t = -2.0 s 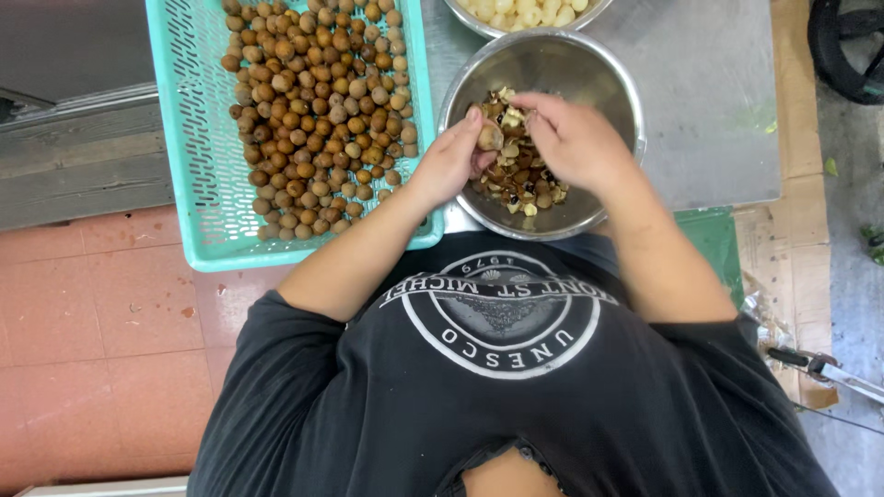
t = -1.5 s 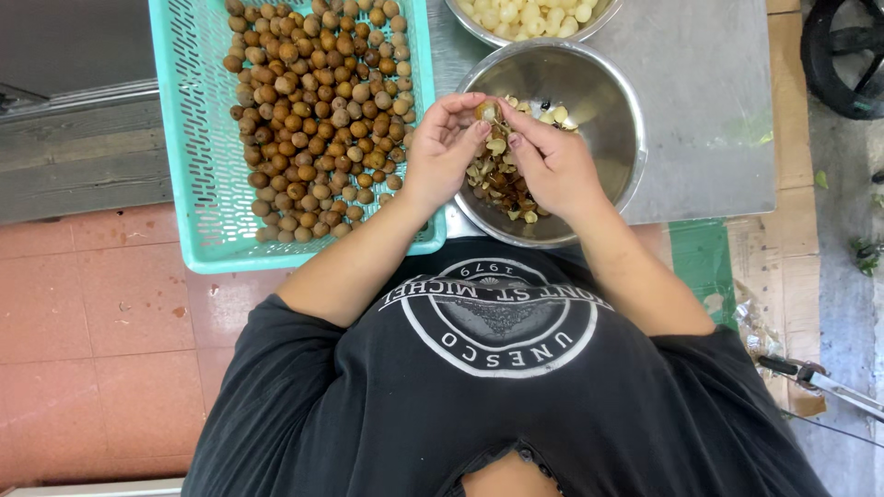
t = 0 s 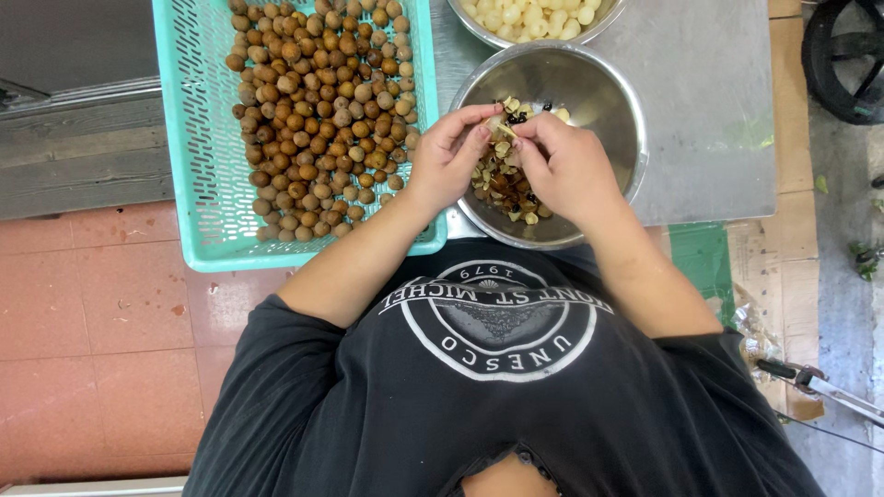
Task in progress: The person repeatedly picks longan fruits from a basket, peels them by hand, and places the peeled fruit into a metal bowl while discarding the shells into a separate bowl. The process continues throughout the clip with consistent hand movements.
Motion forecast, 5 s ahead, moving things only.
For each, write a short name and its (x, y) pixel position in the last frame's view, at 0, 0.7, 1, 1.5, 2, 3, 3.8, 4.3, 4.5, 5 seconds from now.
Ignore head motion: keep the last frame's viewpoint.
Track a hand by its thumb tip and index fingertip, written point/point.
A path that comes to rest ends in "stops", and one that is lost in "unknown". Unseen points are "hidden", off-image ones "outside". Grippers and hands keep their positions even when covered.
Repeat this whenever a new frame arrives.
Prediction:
longan fruit: (495, 123) (493, 131) (491, 141) (497, 147) (503, 143) (495, 121) (494, 120) (491, 132) (492, 130) (507, 103)
wooden-handled pitting tool: (512, 133) (574, 153) (575, 154) (518, 153) (561, 145) (514, 150) hidden hidden hidden hidden
left hand: (485, 130)/(496, 111) (497, 131)/(497, 127) (486, 121)/(482, 156) (488, 127)/(504, 166) (498, 148)/(512, 127) (476, 106)/(489, 97) (483, 114)/(498, 104) (482, 139)/(502, 117) (482, 139)/(501, 116) (488, 126)/(487, 106)
right hand: (519, 142)/(518, 131) (515, 146)/(525, 142) (512, 151)/(514, 142) (522, 150)/(514, 165) (541, 155)/(547, 154) (510, 117)/(503, 119) (509, 139)/(496, 99) (503, 146)/(488, 111) (503, 147)/(490, 112) (529, 118)/(524, 75)

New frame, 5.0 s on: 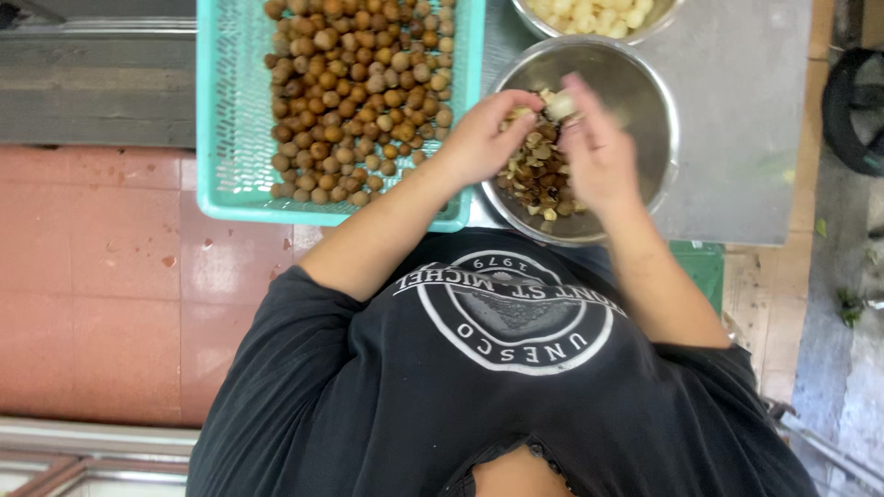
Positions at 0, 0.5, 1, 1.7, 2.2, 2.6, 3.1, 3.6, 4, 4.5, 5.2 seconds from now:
longan fruit: hidden hidden hidden (470, 107) (518, 112) (529, 115) (543, 115) (556, 118) (556, 131) (557, 127) (549, 133)
wooden-handled pitting tool: hidden (633, 38) (594, 97) (606, 130) (618, 162) (597, 167) (591, 135) (575, 135) (626, 183) stops
left hand: (538, 125)/(540, 104) (390, 83)/(393, 64) (386, 120)/(379, 111) (460, 114)/(477, 94) (514, 115)/(531, 107) (519, 111)/(533, 115) (534, 129)/(552, 103) (551, 134)/(561, 96) (550, 131)/(564, 117) (550, 123)/(562, 120) (542, 138)/(552, 124)
right hand: (580, 125)/(585, 79) (638, 43)/(639, 11) (598, 111)/(593, 85) (531, 152)/(513, 122) (555, 143)/(536, 101) (547, 134)/(540, 102) (584, 149)/(587, 126) (579, 142)/(573, 134) (576, 151)/(582, 143) stops

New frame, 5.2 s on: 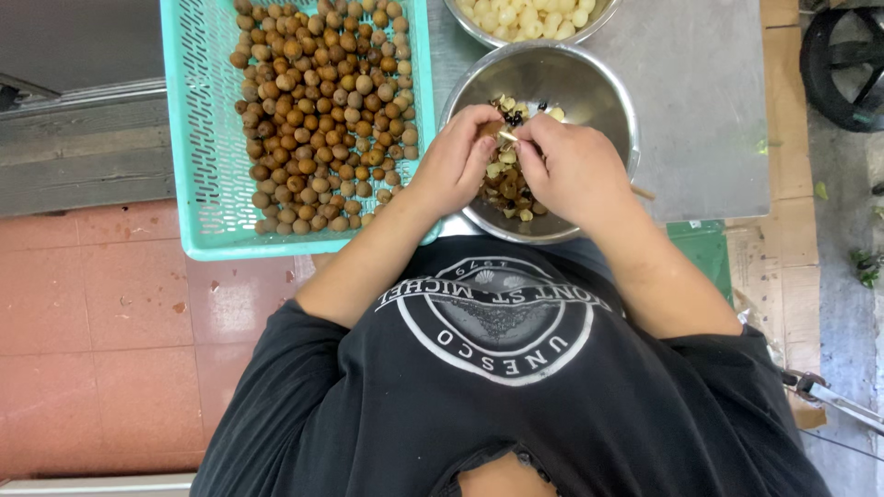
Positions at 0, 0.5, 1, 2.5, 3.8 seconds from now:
wooden-handled pitting tool: (575, 164) (581, 173) (516, 156) (526, 126) hidden
left hand: (486, 138)/(495, 123) (495, 134)/(484, 163) (481, 109)/(490, 155) (503, 137)/(513, 112) (490, 129)/(501, 97)
right hand: (519, 145)/(523, 140) (513, 169)/(515, 165) (526, 153)/(517, 167) (519, 149)/(524, 120) (534, 140)/(533, 112)

